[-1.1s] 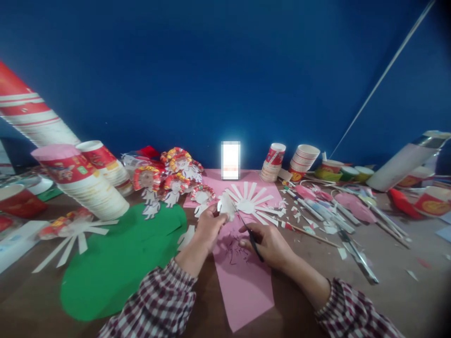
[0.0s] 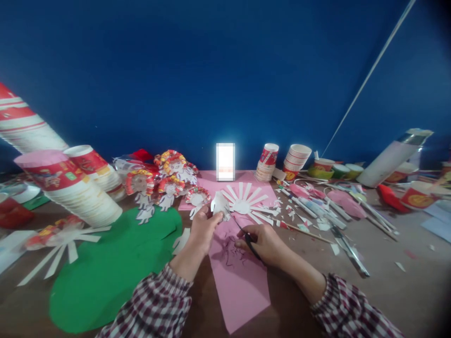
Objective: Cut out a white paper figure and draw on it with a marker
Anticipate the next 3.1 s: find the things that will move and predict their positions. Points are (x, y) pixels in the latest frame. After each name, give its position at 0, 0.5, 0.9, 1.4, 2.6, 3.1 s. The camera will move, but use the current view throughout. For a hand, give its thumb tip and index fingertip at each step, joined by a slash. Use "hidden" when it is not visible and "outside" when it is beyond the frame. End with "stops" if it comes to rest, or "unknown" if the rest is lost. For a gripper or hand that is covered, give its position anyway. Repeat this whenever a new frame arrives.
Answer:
left hand: (224, 211)/(222, 206) (231, 217)/(228, 210) stops

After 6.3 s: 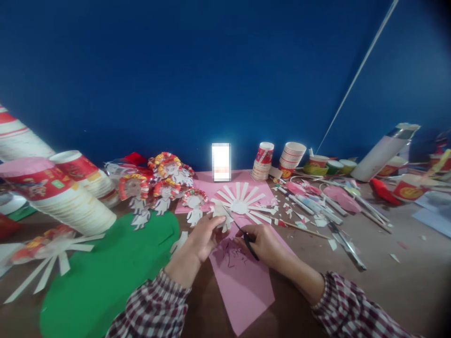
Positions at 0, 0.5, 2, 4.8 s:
white paper figure: (222, 216) (228, 220) (230, 218) (236, 220)

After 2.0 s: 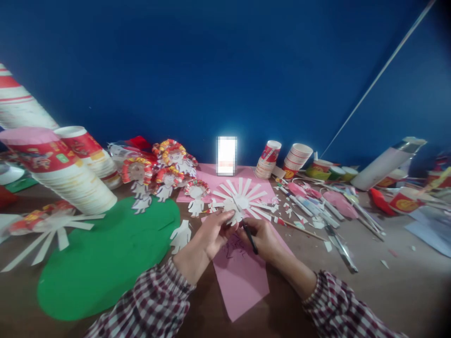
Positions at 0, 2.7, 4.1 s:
white paper figure: (233, 211) (238, 214) (242, 221)
black-handled scissors: (245, 226) hidden (262, 210)
left hand: (235, 211)/(229, 212) (231, 210)/(229, 208) (244, 217)/(242, 216)

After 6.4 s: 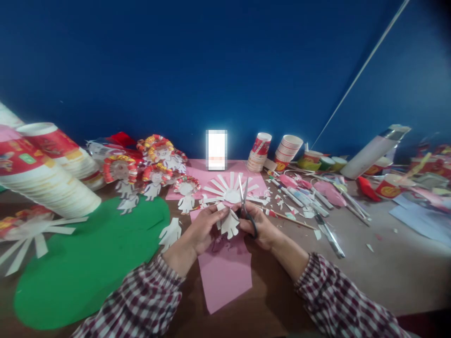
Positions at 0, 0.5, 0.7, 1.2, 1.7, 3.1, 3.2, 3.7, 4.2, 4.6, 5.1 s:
white paper figure: (229, 221) (230, 219) (231, 220) (234, 221) (237, 221) (234, 219) (233, 221) (226, 217) (228, 208) stops
black-handled scissors: (243, 207) (249, 204) (248, 203) (249, 204) (248, 204) (253, 202) (251, 202) (247, 204) (250, 202) stops
left hand: (232, 209)/(233, 210) (232, 209)/(232, 211) (231, 209)/(230, 211) (233, 210)/(228, 210) (235, 212)/(230, 214) (229, 211)/(231, 207) (230, 212)/(230, 204) (229, 205)/(228, 203) (234, 217)/(231, 206) (233, 215)/(232, 209) (218, 198)/(226, 202)
right hand: (236, 223)/(234, 212) (236, 218)/(237, 205) (235, 219)/(236, 205) (235, 218)/(237, 204) (236, 221)/(237, 205) (240, 207)/(240, 201) (238, 210)/(238, 204) (234, 217)/(236, 206) (236, 213)/(239, 204) stops

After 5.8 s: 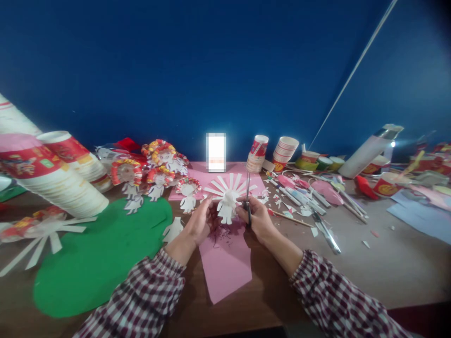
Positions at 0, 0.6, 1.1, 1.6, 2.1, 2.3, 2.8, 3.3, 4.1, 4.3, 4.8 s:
white paper figure: (227, 207) (229, 204) (229, 204) (228, 205) (229, 204) (229, 205) (226, 202) (226, 203) (208, 193) (208, 192) (214, 197)
black-handled scissors: (247, 201) (250, 200) (249, 200) (249, 200) (249, 200) (249, 200) (248, 200) (246, 202) (238, 211) (238, 213) (234, 217)
left hand: (215, 194)/(226, 200) (216, 196)/(225, 203) (234, 213)/(232, 206) (220, 199)/(225, 203) (233, 214)/(232, 205) (234, 216)/(232, 206) (231, 212)/(230, 207) (231, 213)/(229, 209) (214, 197)/(209, 195) (214, 197)/(208, 195) (219, 202)/(215, 199)
right hand: (235, 210)/(238, 202) (237, 208)/(241, 200) (236, 209)/(240, 201) (237, 208)/(240, 200) (235, 210)/(240, 201) (235, 210)/(240, 201) (234, 209)/(238, 201) (233, 211)/(236, 203) (229, 224)/(229, 215) (229, 228)/(229, 223) (226, 233)/(228, 228)

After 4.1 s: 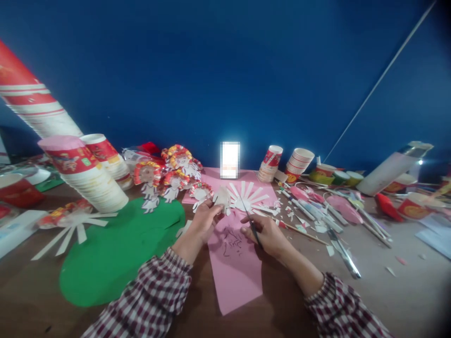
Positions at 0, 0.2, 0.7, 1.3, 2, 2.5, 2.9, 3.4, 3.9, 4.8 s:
white paper figure: (222, 199) (222, 199) (227, 203) (231, 205) (234, 206) (235, 207) (234, 207) (234, 207) (230, 205) (230, 206)
left hand: (228, 204)/(222, 202) (228, 204)/(221, 201) (233, 209)/(228, 206) (235, 213)/(230, 208) (236, 213)/(231, 207) (238, 214)/(232, 208) (239, 215)/(233, 209) (239, 214)/(233, 208) (236, 212)/(232, 211) (237, 213)/(231, 211)
right hand: (241, 232)/(240, 223) (241, 236)/(241, 231) (238, 241)/(240, 236) (240, 243)/(242, 238) (240, 243)/(242, 238) (239, 242)/(242, 239) stops

